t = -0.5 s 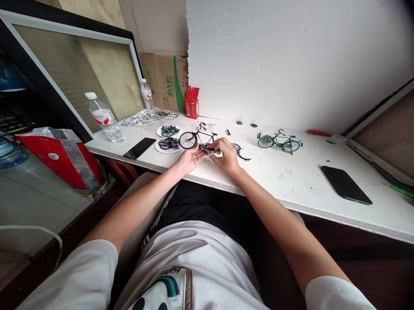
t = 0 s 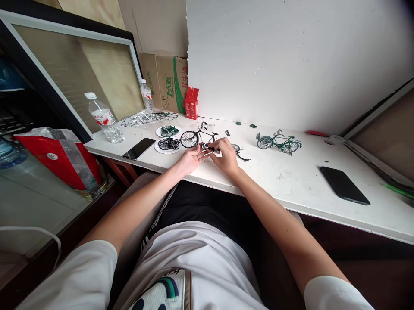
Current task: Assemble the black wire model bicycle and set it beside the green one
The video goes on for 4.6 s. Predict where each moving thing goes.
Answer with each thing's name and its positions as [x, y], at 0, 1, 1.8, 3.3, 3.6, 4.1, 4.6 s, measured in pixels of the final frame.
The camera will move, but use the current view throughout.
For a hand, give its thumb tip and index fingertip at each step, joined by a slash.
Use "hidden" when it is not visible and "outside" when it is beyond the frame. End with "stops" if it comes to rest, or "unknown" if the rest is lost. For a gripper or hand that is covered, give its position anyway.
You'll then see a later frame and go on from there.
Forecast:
black model bicycle: [200, 139] [199, 130] [207, 142] [208, 143] [208, 143] [207, 140] [206, 139]
left hand: [203, 147]/[202, 145] [206, 144]/[201, 137] [209, 151]/[206, 144] stops
right hand: [208, 150]/[215, 154] [226, 129]/[223, 133] [218, 135]/[217, 130] [219, 136]/[213, 136] [218, 136]/[211, 134] [215, 137]/[212, 124] [212, 140]/[215, 138]

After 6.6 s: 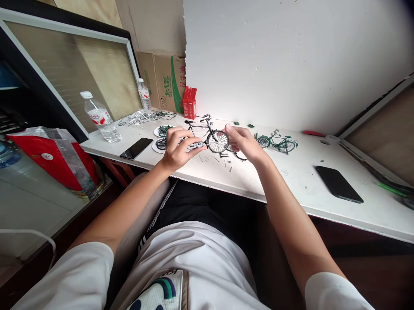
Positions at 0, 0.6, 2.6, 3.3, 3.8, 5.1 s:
black model bicycle: [208, 137] [218, 145] [208, 133] [203, 125] [202, 122] [203, 125]
left hand: [204, 149]/[198, 139] [193, 132]/[188, 114] [211, 142]/[211, 137] [209, 140]/[205, 133] stops
right hand: [225, 125]/[221, 138] [230, 125]/[230, 134] [238, 118]/[227, 130] [229, 124]/[220, 127] [232, 122]/[225, 128] [221, 131]/[216, 135]

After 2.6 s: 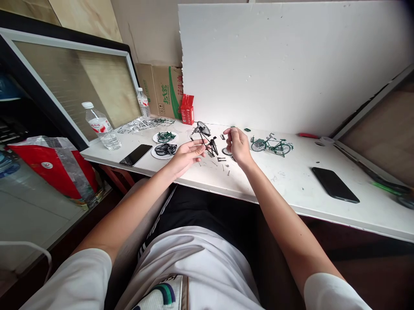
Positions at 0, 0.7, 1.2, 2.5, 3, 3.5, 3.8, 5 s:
black model bicycle: [204, 139] [199, 131] stops
left hand: [207, 147]/[207, 142] [205, 145]/[202, 138] stops
right hand: [232, 123]/[223, 135] [223, 130]/[216, 133] [225, 128]/[220, 134] [216, 137]/[212, 140] [219, 135]/[211, 128] [217, 137]/[213, 126] [217, 137]/[212, 131] [217, 139]/[210, 140]

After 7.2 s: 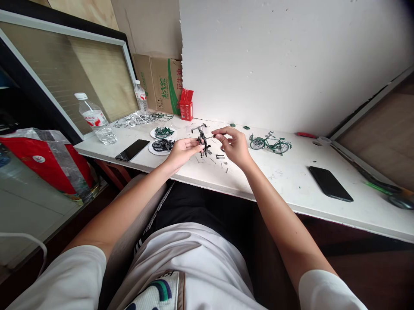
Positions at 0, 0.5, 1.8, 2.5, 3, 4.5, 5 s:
small screwdriver: [214, 137] [214, 138] [216, 139] [227, 141] [234, 158] [240, 159] [240, 159]
right hand: [215, 133]/[211, 134] [214, 134]/[211, 136] [215, 139]/[211, 138] [227, 140]/[225, 139] [232, 157]/[228, 154] unknown

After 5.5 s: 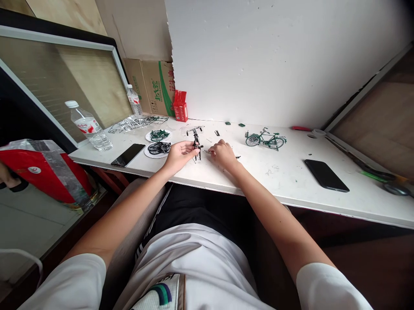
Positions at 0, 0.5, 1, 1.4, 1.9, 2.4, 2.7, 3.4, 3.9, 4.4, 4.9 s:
black model bicycle: [196, 142] [188, 137] [187, 138] [188, 139] [188, 139] [189, 139] [189, 140] [189, 140] [188, 140] [188, 135] [190, 132]
left hand: [202, 151]/[197, 144] [197, 146]/[191, 141] [197, 147]/[189, 141] [199, 148]/[191, 142] [198, 147]/[190, 143] [198, 148]/[190, 143] [198, 148]/[190, 143] [199, 149]/[191, 144] [198, 149]/[191, 144] [195, 147]/[193, 141] [192, 137]/[191, 139]
right hand: [214, 153]/[209, 153] [202, 142]/[199, 143] [196, 147]/[198, 145] [195, 148]/[196, 147] [194, 147]/[197, 146] [193, 146]/[197, 146] [193, 146]/[197, 147] [194, 148]/[198, 148] [194, 147]/[198, 148] [193, 148]/[197, 147] [194, 149]/[193, 149]

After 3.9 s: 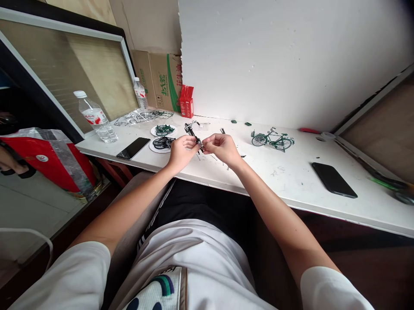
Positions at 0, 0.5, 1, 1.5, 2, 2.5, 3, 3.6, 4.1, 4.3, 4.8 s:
black model bicycle: [195, 136] [195, 130] [197, 128] [195, 126] [193, 125] [195, 126] [194, 127] [196, 126] [196, 126] [195, 126] [193, 124]
curved black mudguard: [243, 156] [243, 156] [243, 156] [243, 156] [243, 156] [237, 151] hidden [203, 141] [204, 140] [200, 139] [199, 138]
left hand: [204, 145]/[197, 140] [201, 143]/[199, 137] [199, 133]/[198, 135] [200, 139]/[196, 137] [198, 138]/[194, 137] [199, 139]/[196, 138] [200, 138]/[196, 137] stops

